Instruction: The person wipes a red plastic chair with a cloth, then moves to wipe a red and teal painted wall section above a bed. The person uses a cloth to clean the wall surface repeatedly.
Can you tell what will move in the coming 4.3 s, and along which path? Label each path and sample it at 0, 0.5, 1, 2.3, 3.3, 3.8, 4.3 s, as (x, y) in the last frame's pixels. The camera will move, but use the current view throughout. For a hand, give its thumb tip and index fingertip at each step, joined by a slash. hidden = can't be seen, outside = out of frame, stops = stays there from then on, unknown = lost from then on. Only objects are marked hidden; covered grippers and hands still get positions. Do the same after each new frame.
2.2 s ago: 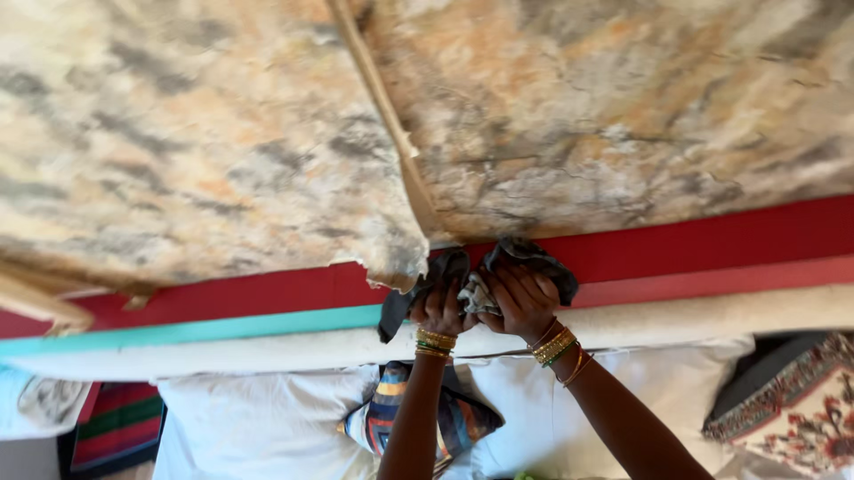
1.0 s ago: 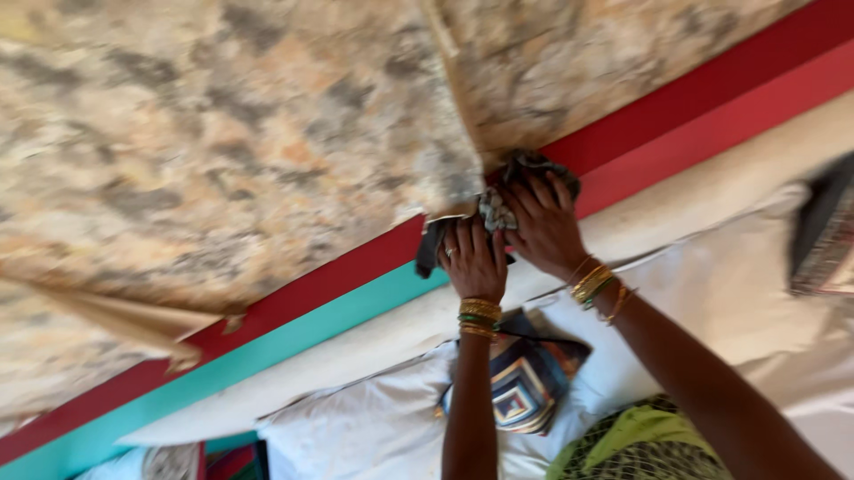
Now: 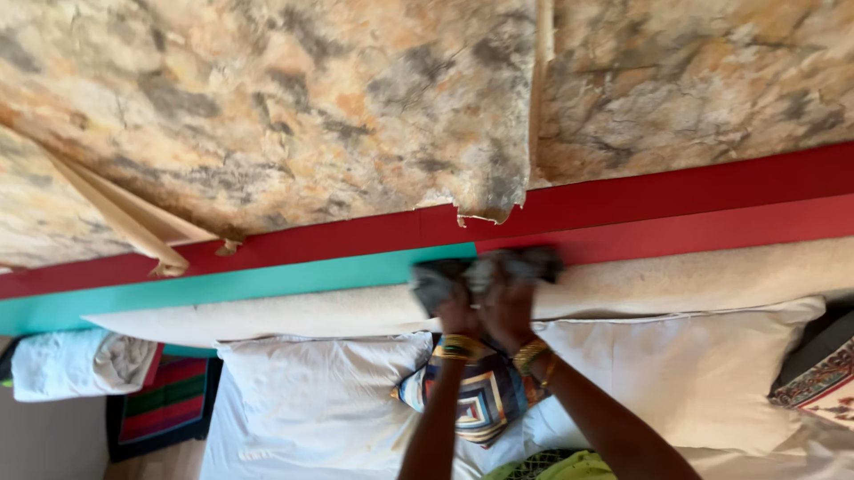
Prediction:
dark grey checked cloth: (480, 275) (424, 250) (496, 270) (445, 286) (458, 334) (417, 323) (463, 287)
left hand: (483, 299)/(459, 280) (431, 267)/(415, 248) (503, 289)/(495, 266) (445, 295)/(425, 269) (465, 343)/(422, 321) (420, 328)/(391, 294) (448, 280)/(426, 256)
right hand: (480, 290)/(498, 257) (425, 267)/(434, 224) (496, 281)/(524, 243) (447, 292)/(445, 250) (525, 351)/(490, 314) (459, 333)/(423, 296) (470, 286)/(492, 231)

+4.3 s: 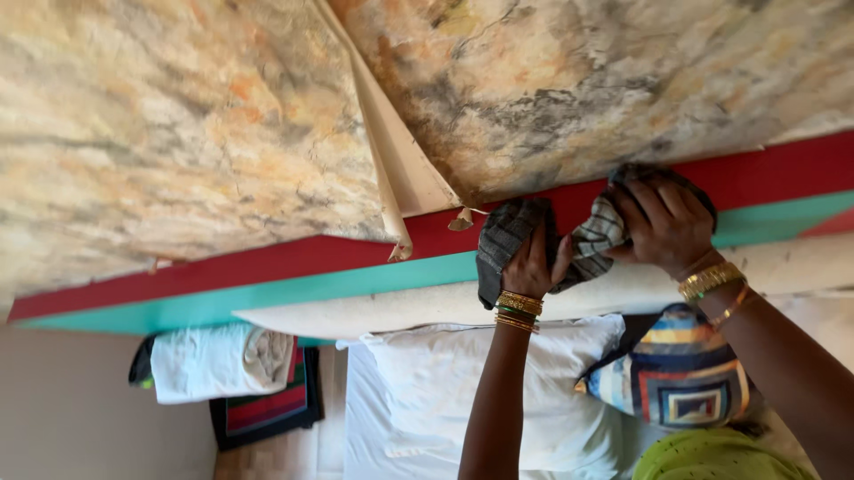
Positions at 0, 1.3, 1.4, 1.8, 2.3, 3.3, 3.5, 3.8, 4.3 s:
dark grey checked cloth: (582, 245) (596, 248) (599, 250) (598, 237) (601, 224) (674, 241) (683, 250) (692, 260) (692, 255)
left hand: (563, 240)/(539, 217) (589, 252)/(575, 231) (590, 253)/(578, 231) (579, 250)/(569, 233) (595, 254)/(590, 222) (703, 287)/(670, 237) (711, 294)/(680, 245) (721, 296)/(678, 247) (726, 285)/(672, 237)
right hand: (594, 243)/(616, 187) (617, 247)/(615, 218) (621, 250)/(616, 218) (626, 231)/(630, 198) (640, 206)/(653, 182) (696, 233)/(718, 203) (710, 243)/(734, 215) (717, 259)/(736, 225) (712, 257)/(726, 222)

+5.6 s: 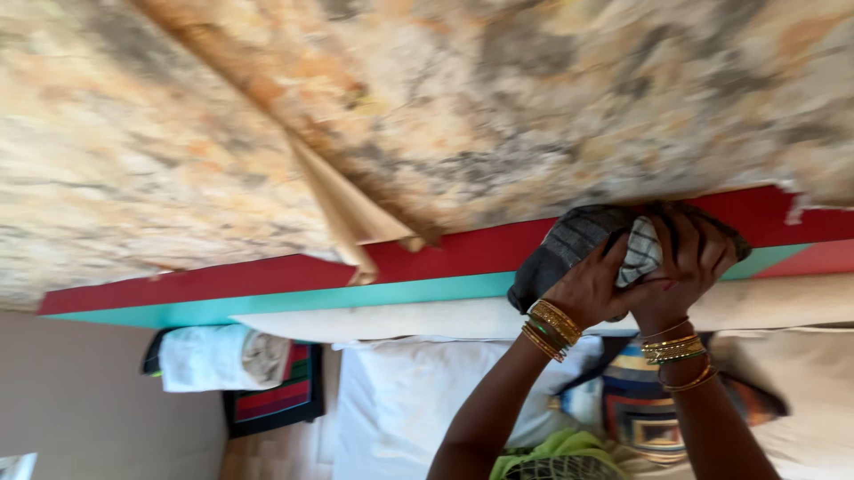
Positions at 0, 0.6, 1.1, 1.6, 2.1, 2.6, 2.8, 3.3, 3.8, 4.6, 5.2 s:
dark grey checked cloth: (624, 251) (519, 248) (498, 261) (565, 279) (529, 294) (495, 281) (523, 273) (630, 254) (583, 259) (534, 244) (636, 287)
left hand: (656, 291)/(625, 231) (544, 264)/(516, 261) (505, 294)/(498, 266) (557, 298)/(569, 270) (514, 306)/(511, 281) (503, 300)/(498, 270) (522, 297)/(519, 258) (607, 283)/(623, 237) (585, 290)/(569, 252) (534, 283)/(530, 252) (635, 321)/(626, 280)
right hand: (635, 234)/(649, 216) (528, 250)/(538, 216) (515, 244)/(517, 223) (587, 256)/(655, 252) (517, 283)/(569, 271) (481, 288)/(495, 263) (518, 266)/(532, 244) (645, 230)/(670, 209) (584, 263)/(601, 226) (535, 226)/(553, 202) (644, 265)/(660, 246)

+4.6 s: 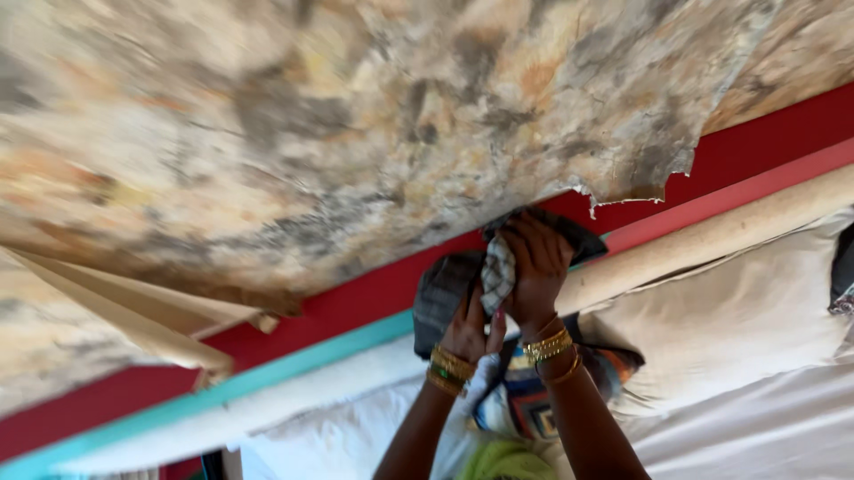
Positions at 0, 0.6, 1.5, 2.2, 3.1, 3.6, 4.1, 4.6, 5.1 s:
dark grey checked cloth: (491, 275) (596, 286) (476, 340) (526, 301) (436, 349) (454, 338) (512, 299) (523, 297) (527, 296)
left hand: (500, 312)/(486, 282) (602, 317)/(579, 280) (498, 377)/(465, 340) (527, 328)/(516, 295) (455, 364)/(425, 347) (465, 359)/(443, 336) (504, 331)/(493, 298) (512, 310)/(503, 281) (524, 306)/(519, 276)
right hand: (491, 257)/(501, 229) (605, 266)/(611, 243) (475, 351)/(470, 315) (525, 277)/(531, 253) (417, 362)/(404, 327) (437, 336)/(432, 310) (507, 276)/(511, 256) (529, 285)/(526, 257) (524, 267)/(525, 251)

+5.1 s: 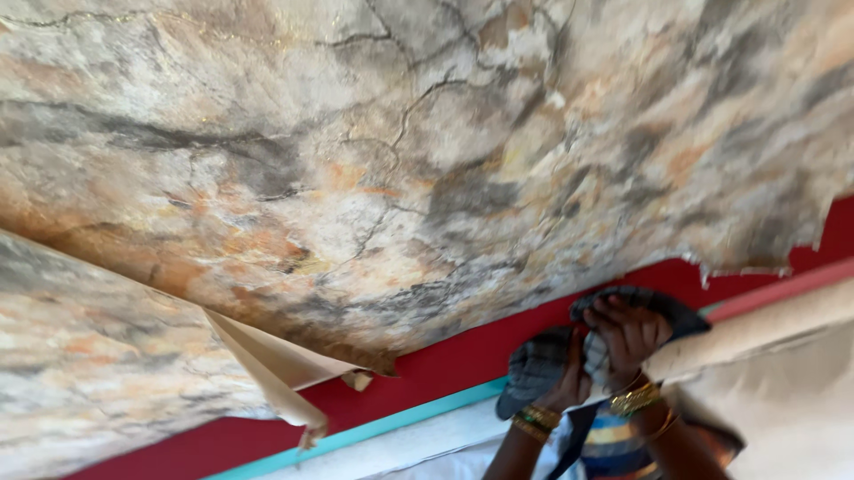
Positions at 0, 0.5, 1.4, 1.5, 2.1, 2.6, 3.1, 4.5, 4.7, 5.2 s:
dark grey checked cloth: (587, 349) (555, 324) (459, 357) (479, 349) (620, 322) (559, 346) (507, 348) (501, 372) (527, 362) (569, 365)
left hand: (577, 359)/(571, 327) (551, 350)/(550, 312) (462, 371)/(443, 343) (488, 357)/(470, 333) (615, 341)/(606, 305) (552, 356)/(545, 331) (502, 367)/(502, 333) (491, 390)/(485, 365) (528, 383)/(516, 355) (566, 387)/(549, 359)
right hand: (591, 322)/(590, 305) (552, 298)/(561, 283) (457, 357)/(454, 329) (482, 349)/(480, 324) (635, 301)/(662, 276) (572, 334)/(605, 313) (516, 358)/(552, 331) (511, 375)/(510, 340) (538, 360)/(543, 325) (577, 363)/(571, 332)

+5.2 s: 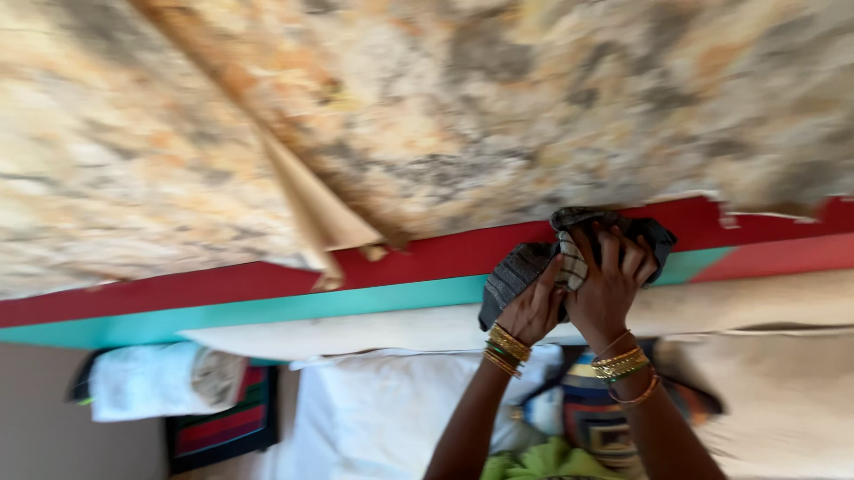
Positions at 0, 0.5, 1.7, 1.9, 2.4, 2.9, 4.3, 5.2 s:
dark grey checked cloth: (566, 264) (498, 270) (495, 277) (564, 272) (527, 272) (513, 274) (517, 284) (596, 225)
left hand: (557, 289)/(551, 259) (492, 280)/(484, 260) (494, 295)/(470, 273) (557, 298)/(555, 285) (539, 283)/(511, 268) (541, 295)/(515, 276) (514, 287)/(491, 269) (595, 249)/(597, 213)
right hand: (573, 260)/(577, 225) (506, 272)/(505, 241) (504, 270)/(499, 240) (568, 256)/(571, 231) (518, 270)/(516, 235) (499, 289)/(496, 263) (523, 287)/(550, 267) (623, 210)/(626, 189)

